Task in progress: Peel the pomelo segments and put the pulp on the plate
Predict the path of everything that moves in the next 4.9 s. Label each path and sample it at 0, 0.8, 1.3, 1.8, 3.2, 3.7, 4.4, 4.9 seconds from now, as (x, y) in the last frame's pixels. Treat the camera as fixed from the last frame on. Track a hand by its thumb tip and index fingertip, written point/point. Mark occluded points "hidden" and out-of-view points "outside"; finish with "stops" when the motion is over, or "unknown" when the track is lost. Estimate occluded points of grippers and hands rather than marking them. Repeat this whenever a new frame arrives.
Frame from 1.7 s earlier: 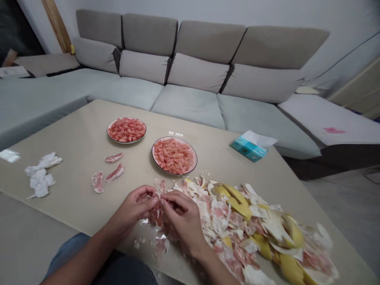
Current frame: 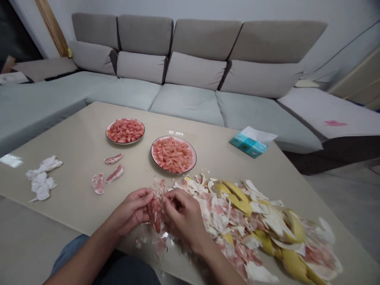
pink pomelo segment: (156, 212) (141, 186) (128, 195) (120, 213) (181, 232) (178, 245) (161, 228) (154, 230)
left hand: (154, 195)/(156, 199) (133, 176)/(131, 177) (122, 179)/(125, 185) (127, 219)/(122, 203) (186, 240)/(187, 225) (184, 257)/(189, 239) (170, 224)/(175, 222) (166, 221)/(170, 231)
right hand: (164, 199)/(162, 204) (168, 192)/(161, 191) (140, 204)/(140, 201) (125, 225)/(130, 224) (194, 240)/(197, 224) (188, 248)/(187, 237) (169, 220)/(170, 231) (179, 215)/(176, 228)

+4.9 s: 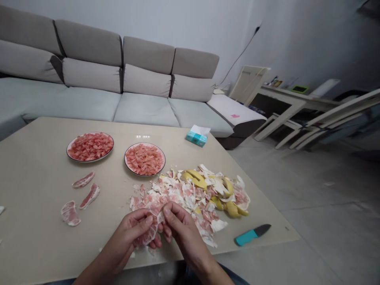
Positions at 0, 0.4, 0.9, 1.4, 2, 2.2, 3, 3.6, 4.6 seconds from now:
pink pomelo segment: (148, 229) (147, 233) (152, 217) (158, 219) (152, 229) (151, 229) (152, 229) (153, 231) (156, 219)
left hand: (156, 217)/(161, 224) (154, 219)/(155, 230) (159, 220)/(165, 214) (161, 225)/(161, 221) (160, 231)/(163, 229) (159, 233)/(163, 229) (159, 230)/(160, 230) (160, 236)/(166, 232) (159, 224)/(160, 203)
right hand: (165, 207)/(165, 220) (175, 197)/(174, 209) (166, 209)/(169, 220) (173, 213)/(167, 206) (160, 227)/(157, 225) (160, 225)/(160, 230) (163, 226)/(164, 229) (164, 227)/(162, 228) (168, 220)/(168, 215)

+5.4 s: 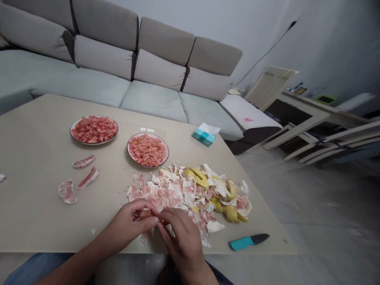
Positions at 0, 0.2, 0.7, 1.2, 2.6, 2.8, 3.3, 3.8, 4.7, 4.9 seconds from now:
pink pomelo segment: (144, 215) (147, 213) (147, 186) hidden (135, 198) (137, 199) (141, 204) (141, 191) (135, 197) (135, 198)
left hand: (157, 219)/(157, 214) (158, 214)/(157, 215) (155, 180)/(153, 179) unknown
right hand: (161, 222)/(155, 217) (159, 219)/(159, 218) (159, 187)/(156, 188) (168, 151)/(163, 155) (150, 193)/(147, 198) (151, 191)/(148, 197) (160, 182)/(158, 190) (153, 189)/(149, 190) (145, 196)/(146, 200) (146, 194)/(146, 203)

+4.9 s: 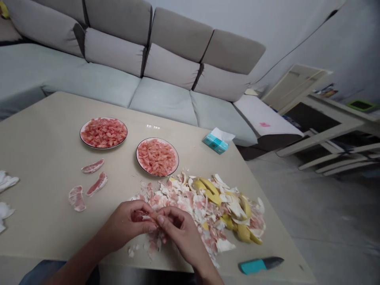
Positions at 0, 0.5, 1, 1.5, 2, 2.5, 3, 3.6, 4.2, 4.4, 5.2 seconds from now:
pink pomelo segment: (145, 217) (146, 207) (143, 205) (142, 212) (143, 213) (142, 212) (142, 213) (141, 217) (138, 205) (151, 165) (150, 201)
left hand: (156, 225)/(156, 220) (148, 205)/(149, 202) (150, 204)/(152, 194) (155, 215)/(155, 211) (154, 216)/(156, 213) (153, 212)/(155, 207) (152, 211)/(156, 207) (154, 216)/(156, 212) (152, 199)/(152, 198) (162, 166)/(162, 163) (162, 202)/(164, 199)
right hand: (157, 216)/(156, 222) (162, 207)/(157, 215) (159, 210)/(157, 209) (152, 216)/(153, 218) (153, 215)/(156, 218) (154, 213)/(154, 213) (160, 216)/(156, 210) (161, 218)/(157, 211) (169, 206)/(164, 201) (172, 198)/(167, 194) (170, 202)/(167, 195)

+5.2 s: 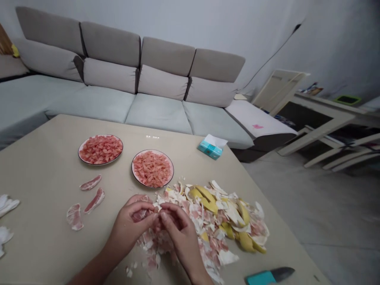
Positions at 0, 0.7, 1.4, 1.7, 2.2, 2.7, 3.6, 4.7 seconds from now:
pink pomelo segment: (143, 214) (145, 223) (142, 214) (138, 191) (144, 162) (147, 221) (146, 224) (135, 209)
left hand: (154, 214)/(156, 211) (151, 221)/(157, 221) (151, 214)/(153, 214) (150, 190)/(151, 190) (150, 162)/(154, 160) (151, 228)/(152, 218) (149, 231)/(150, 222) (142, 212)/(145, 209)
right hand: (161, 213)/(160, 207) (159, 219)/(156, 221) (167, 212)/(164, 215) (173, 208)/(177, 223) (171, 212)/(168, 219) (162, 222)/(155, 209) (157, 229)/(154, 221) (162, 184)/(161, 182)

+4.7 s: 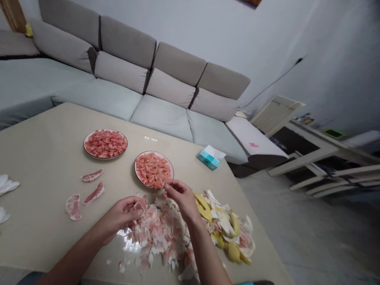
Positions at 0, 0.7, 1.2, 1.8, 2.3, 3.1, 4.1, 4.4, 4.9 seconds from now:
pink pomelo segment: (138, 207) (134, 205) (132, 197) (138, 202) (142, 208) (143, 206) (142, 211) (141, 213) (141, 220)
left hand: (145, 210)/(146, 208) (139, 206)/(141, 202) (129, 190)/(136, 188) (142, 206)/(140, 192) (142, 207)/(147, 200) (143, 207)/(146, 200) (141, 206)/(144, 206) (142, 209)/(142, 216) (138, 213)/(136, 224)
right hand: (165, 186)/(164, 184) (147, 200)/(146, 203) (159, 172)/(156, 171) (142, 209)/(142, 205) (146, 210)/(148, 217) (144, 212)/(146, 222) (145, 216)/(148, 208) (146, 214)/(147, 221) (148, 221)/(149, 226)

